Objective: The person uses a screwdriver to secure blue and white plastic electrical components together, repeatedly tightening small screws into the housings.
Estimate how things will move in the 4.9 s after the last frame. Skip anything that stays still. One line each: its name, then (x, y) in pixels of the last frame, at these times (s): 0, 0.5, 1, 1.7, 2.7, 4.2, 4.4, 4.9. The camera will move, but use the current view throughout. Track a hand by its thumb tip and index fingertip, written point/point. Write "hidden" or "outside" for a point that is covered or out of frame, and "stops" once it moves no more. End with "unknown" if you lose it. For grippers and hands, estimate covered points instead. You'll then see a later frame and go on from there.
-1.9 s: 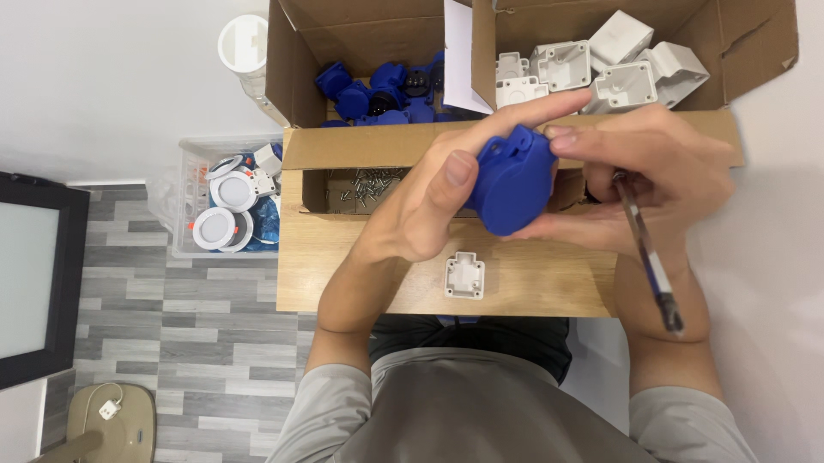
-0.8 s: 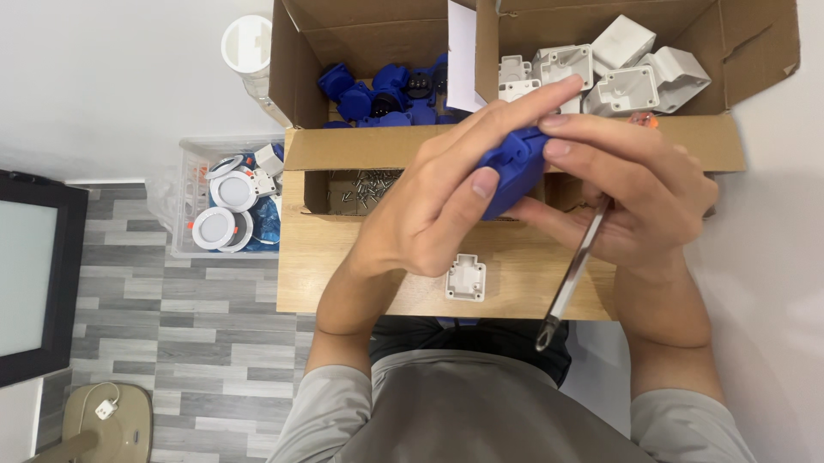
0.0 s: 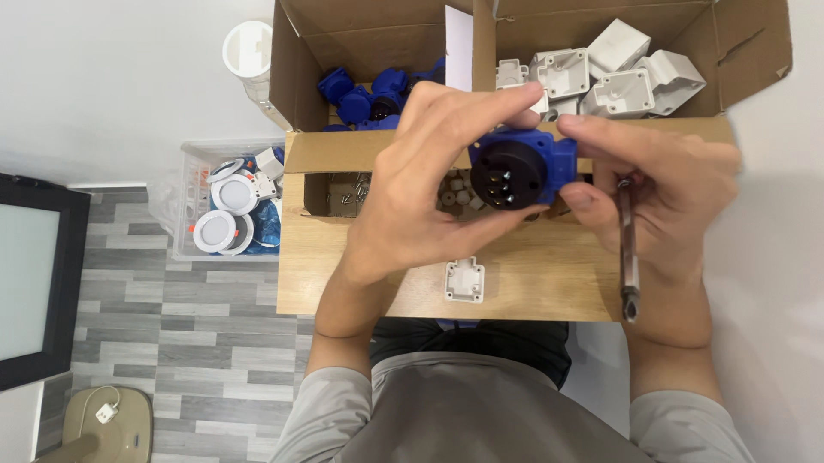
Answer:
blue socket with black terminal block: (520, 168) (540, 159) (519, 164) (520, 154) (520, 141) (525, 150) stops
left hand: (552, 194)/(528, 97) (562, 238)/(531, 85) (525, 177)/(524, 99) (538, 194)/(519, 123) (509, 174)/(514, 90) (493, 170)/(518, 145) (491, 170)/(521, 145) (499, 170)/(519, 148)
right hand: (574, 181)/(575, 118) (593, 154)/(597, 118) (579, 160)/(568, 157) (574, 174)/(577, 107) (571, 166)/(586, 142) (550, 184)/(587, 112) stops

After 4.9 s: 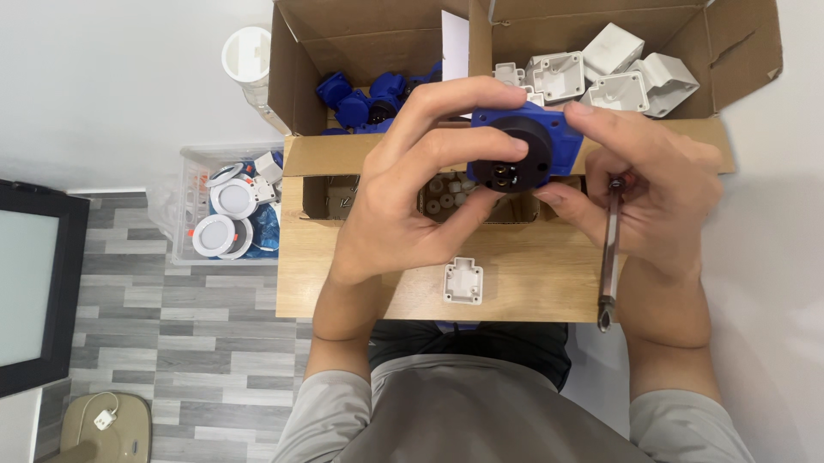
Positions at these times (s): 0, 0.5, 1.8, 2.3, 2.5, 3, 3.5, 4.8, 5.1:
blue socket with black terminal block: (521, 150) (415, 66) hidden hidden hidden hidden hidden hidden hidden
white square plastic housing: (463, 282) (463, 282) (454, 247) (532, 189) (534, 195) (528, 202) stops
orange-handled screwdriver: (614, 195) (566, 239) (513, 253) (597, 222) (600, 228) (599, 241) (600, 241) (602, 246) (601, 249)
left hand: (495, 170)/(515, 147) (446, 83)/(398, 17) (404, 98)/(396, 60) (523, 242)/(546, 110) (514, 247)/(547, 123) (483, 236)/(547, 138) (479, 233)/(543, 136) (482, 238)/(541, 134) (481, 240)/(541, 134)
right hand: (545, 183)/(580, 114) (483, 241)/(493, 174) (480, 281)/(449, 237) (520, 234)/(554, 160) (514, 243)/(561, 167) (502, 249)/(575, 185) (503, 245)/(579, 188) (505, 249)/(578, 191) (503, 252)/(576, 194)

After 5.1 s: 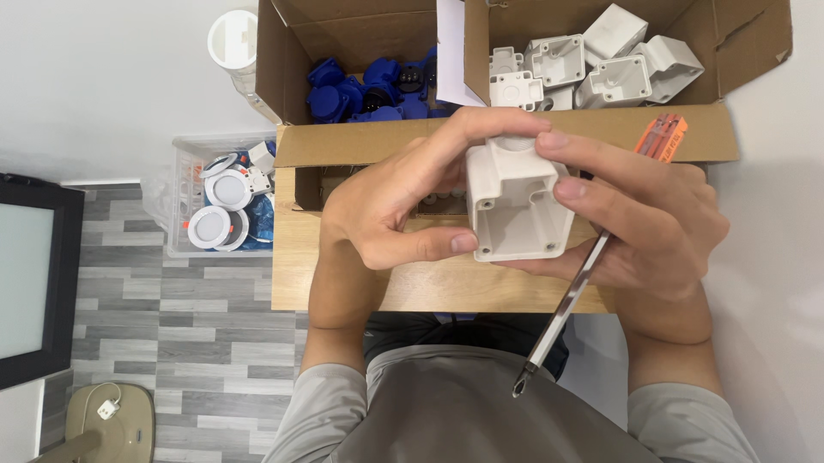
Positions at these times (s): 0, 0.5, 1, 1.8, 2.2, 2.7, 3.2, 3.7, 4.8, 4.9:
white square plastic housing: (519, 201) (517, 201) (513, 198) (509, 178) (511, 179) (510, 178) (508, 176) (504, 170) (500, 156) (499, 157)
orange-handled screwdriver: (599, 246) (594, 250) (588, 247) (580, 237) (584, 237) (586, 238) (584, 236) (581, 236) (576, 220) (577, 222)
left hand: (474, 236)/(537, 125) (480, 242)/(531, 133) (490, 243)/(529, 129) (500, 241)/(517, 117) (501, 243)/(519, 118) (504, 240)/(518, 118) (503, 238)/(519, 117) (504, 223)/(515, 113) (498, 209)/(513, 98) (498, 210)/(513, 97)
right hand: (498, 248)/(574, 188) (529, 214)/(531, 206) (528, 210)/(519, 208) (538, 184)/(514, 206) (543, 197)/(522, 201) (548, 186)/(519, 206) (558, 190)/(517, 208) (573, 179)/(514, 204) (582, 169)/(502, 181) (587, 168)/(501, 178)

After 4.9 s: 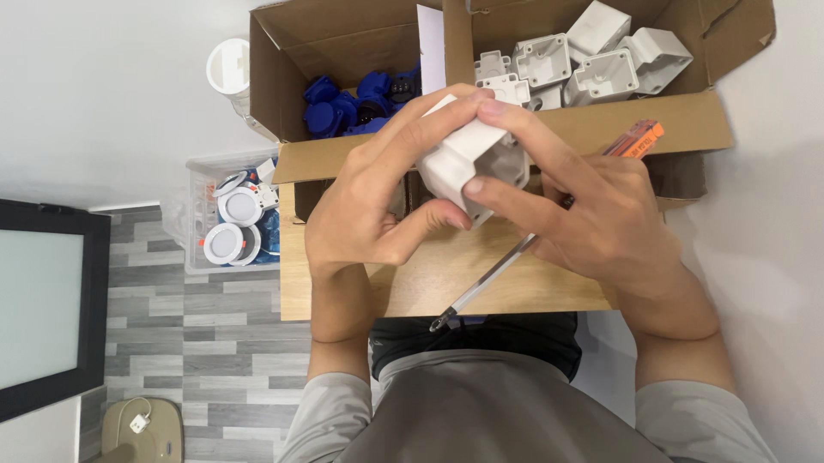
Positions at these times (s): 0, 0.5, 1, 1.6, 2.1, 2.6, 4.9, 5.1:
white square plastic housing: (471, 162) (467, 150) (479, 167) (458, 152) (483, 155) (495, 158) hidden hidden
orange-handled screwdriver: (554, 220) (592, 230) (670, 213) (697, 148) (688, 146) (636, 160) (759, 234) (650, 294)
left hand: (471, 213)/(476, 104) (483, 209)/(464, 101) (492, 196)/(461, 121) (478, 171)/(444, 101) (483, 183)/(450, 123) (496, 178)/(466, 123) unknown
right hand: (562, 166)/(476, 182) (502, 218)/(567, 182) (590, 168)/(581, 166) (678, 179)/(659, 160) (684, 183)/(687, 165) (589, 149)/(595, 103) (773, 215)/(739, 178) (645, 287)/(635, 276)

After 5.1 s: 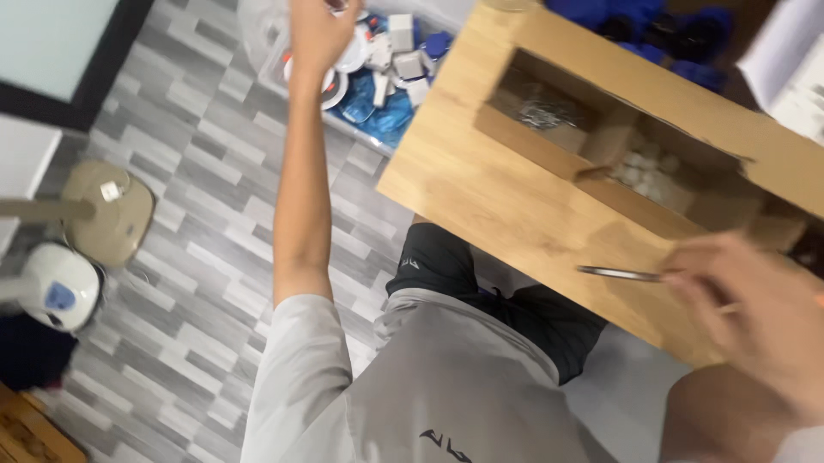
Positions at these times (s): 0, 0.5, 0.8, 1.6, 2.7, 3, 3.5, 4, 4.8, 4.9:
orange-handled screwdriver: (689, 282) (673, 306) (689, 334) (695, 344) (589, 233) stops
assembled white and blue socket: hidden (478, 83) (479, 86) (428, 122) (457, 257) (471, 260) (470, 258) (472, 262) (479, 256) (479, 257)
right hand: (681, 275)/(672, 263) (664, 293)/(658, 291) (685, 315)/(674, 315) (681, 321)/(673, 326) (475, 289)/(491, 237) (476, 276)/(482, 235) stops

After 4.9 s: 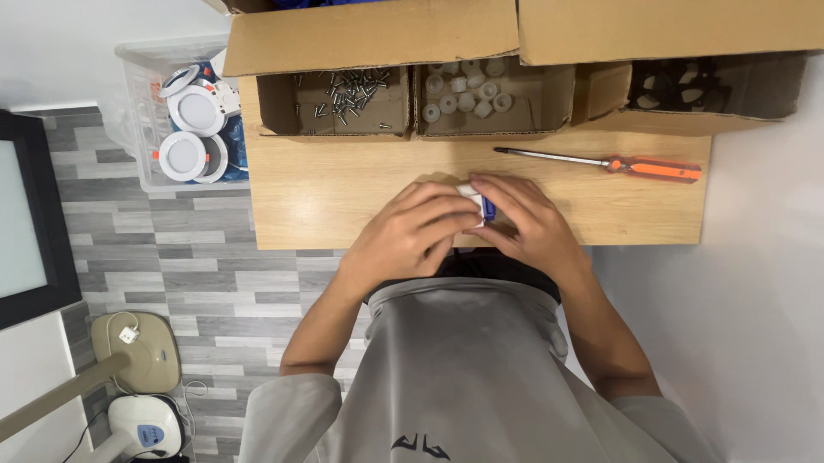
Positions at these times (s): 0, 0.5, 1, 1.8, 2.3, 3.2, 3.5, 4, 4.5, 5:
orange-handled screwdriver: (597, 162) (597, 162) (597, 162) (597, 162) (597, 162) (597, 162) (597, 162) (600, 164) (607, 207) (586, 225)
assembled white and blue socket: (471, 205) (467, 210) (468, 208) (469, 207) (464, 209) (465, 208) (468, 210) (466, 209) (453, 200) (452, 201)
left hand: (461, 221)/(480, 223) (479, 223)/(476, 201) (460, 218)/(469, 209) (468, 219)/(469, 202) (384, 176)/(410, 153) (451, 119)/(438, 117) (463, 205)/(453, 194) (498, 230)/(475, 204) (474, 215)/(463, 191) (474, 217)/(463, 188)
right hand: (468, 224)/(474, 179) (467, 224)/(473, 181) (468, 224)/(473, 181) (467, 224)/(474, 180) (466, 227)/(472, 182) (466, 228)/(477, 184) (503, 230)/(523, 186) (631, 176)/(649, 160) (672, 225)/(680, 211) (650, 229)/(654, 220)

